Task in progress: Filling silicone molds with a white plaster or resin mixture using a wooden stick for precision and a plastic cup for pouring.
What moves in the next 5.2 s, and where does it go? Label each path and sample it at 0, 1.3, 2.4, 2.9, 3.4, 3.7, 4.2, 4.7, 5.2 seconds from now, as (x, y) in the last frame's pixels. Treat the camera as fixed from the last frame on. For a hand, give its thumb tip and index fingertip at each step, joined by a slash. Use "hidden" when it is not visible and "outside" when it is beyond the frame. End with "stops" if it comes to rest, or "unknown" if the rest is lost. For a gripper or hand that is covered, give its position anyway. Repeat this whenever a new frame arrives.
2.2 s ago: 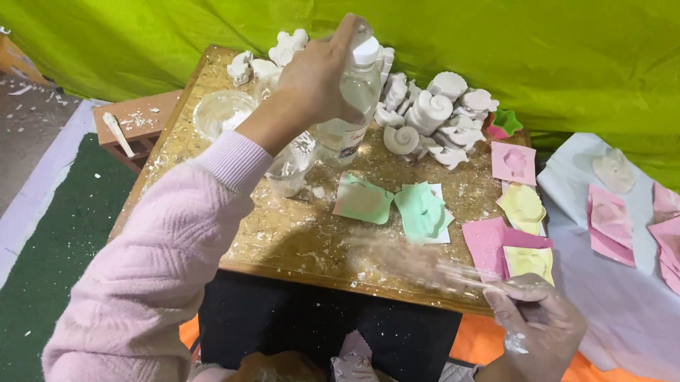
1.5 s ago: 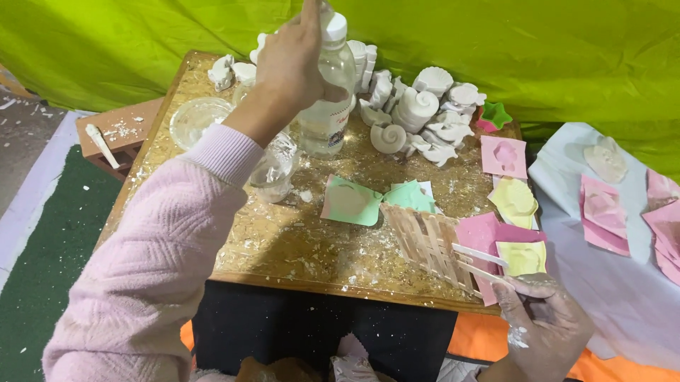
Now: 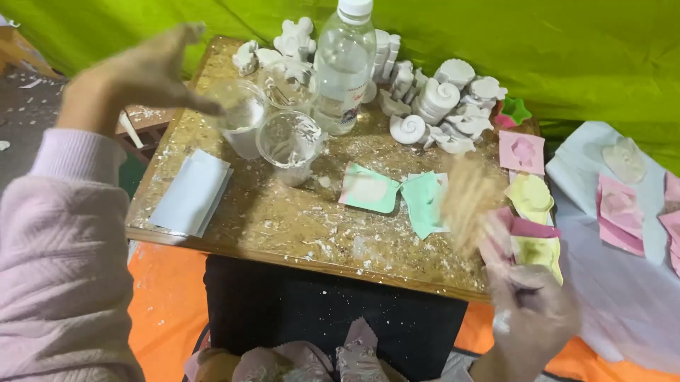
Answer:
wooden craft-stick fan: (475, 210) (456, 210) (437, 208) (438, 225) (415, 252) (425, 239) (418, 249) (409, 262) (432, 210)
plastic cup of white powder: (239, 119) (211, 81) (200, 75) stops
plaster-smeared mixing cup: (290, 146) (290, 146) (290, 146) (290, 146) (290, 146) (282, 141) (274, 136) stops
clear plastic cup: (289, 87) (289, 87) (283, 78) (274, 74) stops
left hand: (218, 116)/(197, 24) (241, 84)/(183, 45) (255, 46)/(247, 68) (262, 19)/(261, 16) (312, 182)/(239, 120) (306, 182)/(283, 155) (294, 178)/(262, 149) (263, 193)/(214, 158) (253, 207)/(207, 183)
right hand: (487, 254)/(502, 280) (493, 268)/(505, 278) (485, 252)/(498, 261) (476, 251)/(491, 261) (470, 263)/(485, 267) (481, 261)/(496, 270) (475, 260)/(492, 269) (460, 276)/(474, 275) (470, 262)/(485, 266)

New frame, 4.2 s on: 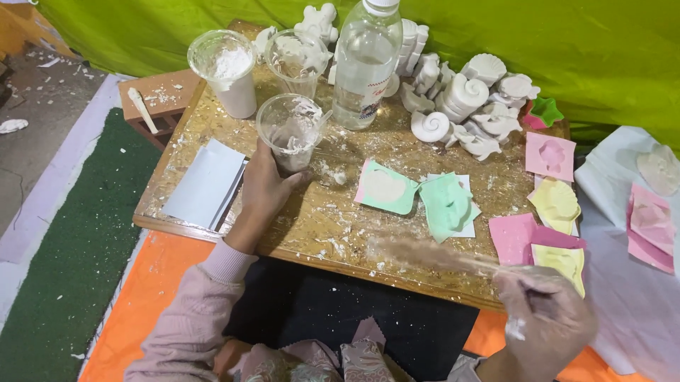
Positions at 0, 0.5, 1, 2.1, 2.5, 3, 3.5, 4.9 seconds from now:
wooden craft-stick fan: (438, 257) (428, 270) (455, 217) (479, 210) (447, 278) (503, 207) (456, 227) (413, 305)
plaster-smeared mixing cup: (291, 132) (290, 134) (290, 134) (313, 186) (311, 185) (310, 170) (291, 125) (277, 128)
left hand: (310, 175)/(277, 143) (278, 190)/(229, 152) (267, 203)/(221, 176) (317, 178)/(307, 145) (317, 178)/(303, 142) (314, 172)/(299, 138) (305, 165)/(271, 131) (290, 183)/(281, 177)
right hand: (500, 273)/(518, 284) (482, 289)/(498, 288) (493, 274)/(510, 280) (510, 270)/(526, 283) (497, 284)/(514, 289) (516, 262)/(537, 275) (516, 260)/(529, 269) (486, 302)/(503, 310)

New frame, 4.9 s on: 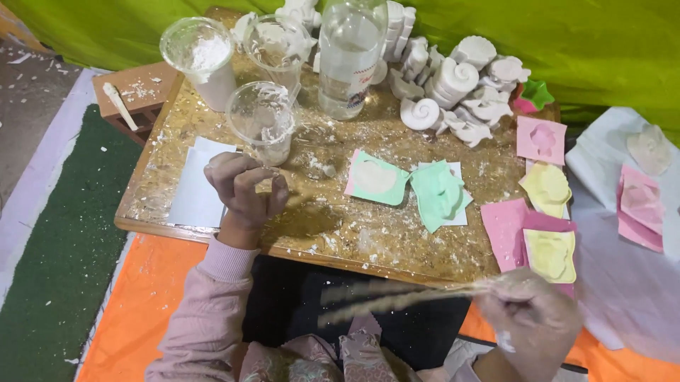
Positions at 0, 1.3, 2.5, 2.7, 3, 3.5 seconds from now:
wooden craft-stick fan: (409, 297) (447, 247) (410, 279) (474, 195) (477, 196) (464, 216)
left hand: (278, 178)/(268, 171) (361, 175)/(349, 172) (356, 156)/(347, 160) (357, 154)/(351, 160) (357, 153)/(340, 131) (356, 153)/(336, 128)
right hand: (481, 291)/(499, 298) (501, 262)/(518, 271) (485, 276)/(498, 271) (509, 254)/(527, 266) (511, 263)/(533, 266) (504, 244)/(523, 260)

